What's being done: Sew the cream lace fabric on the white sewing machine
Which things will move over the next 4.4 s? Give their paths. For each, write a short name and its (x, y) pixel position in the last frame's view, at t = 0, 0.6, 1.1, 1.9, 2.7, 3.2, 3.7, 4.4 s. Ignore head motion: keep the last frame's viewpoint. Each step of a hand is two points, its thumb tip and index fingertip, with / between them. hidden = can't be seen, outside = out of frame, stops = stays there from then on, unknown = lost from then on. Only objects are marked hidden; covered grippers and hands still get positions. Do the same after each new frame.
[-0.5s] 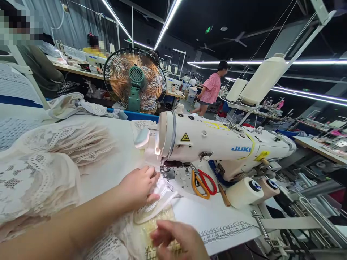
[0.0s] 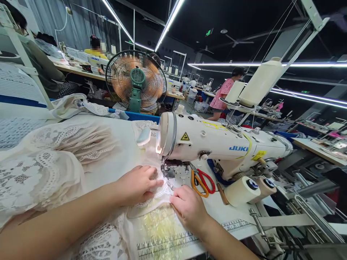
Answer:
cream lace fabric piece: (136, 209) (134, 201) (132, 197) (133, 191) (144, 199) (145, 198) (148, 196) (149, 188)
left hand: (152, 192)/(163, 185) (156, 195)/(164, 201) (152, 184)/(161, 185) (145, 194)/(151, 195) (144, 185)/(153, 182) (148, 180)/(158, 177) (148, 177)/(157, 173) (141, 205)/(147, 172)
right hand: (174, 199)/(175, 207) (172, 197)/(166, 196) (175, 199)/(166, 197) (175, 198)/(169, 200) (162, 210)/(159, 210) (166, 207)/(166, 210) (166, 202)/(162, 199) (167, 205)/(166, 205)

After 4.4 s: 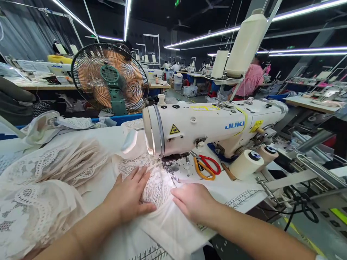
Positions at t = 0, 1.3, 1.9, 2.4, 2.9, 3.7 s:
cream lace fabric piece: (155, 189) (159, 180) (158, 179) (157, 175) (154, 168) (141, 151)
left hand: (151, 207)/(149, 173) (155, 196)/(157, 186) (160, 197)/(159, 179) (167, 213)/(175, 198) (166, 210)/(172, 205) (155, 193)/(165, 190)

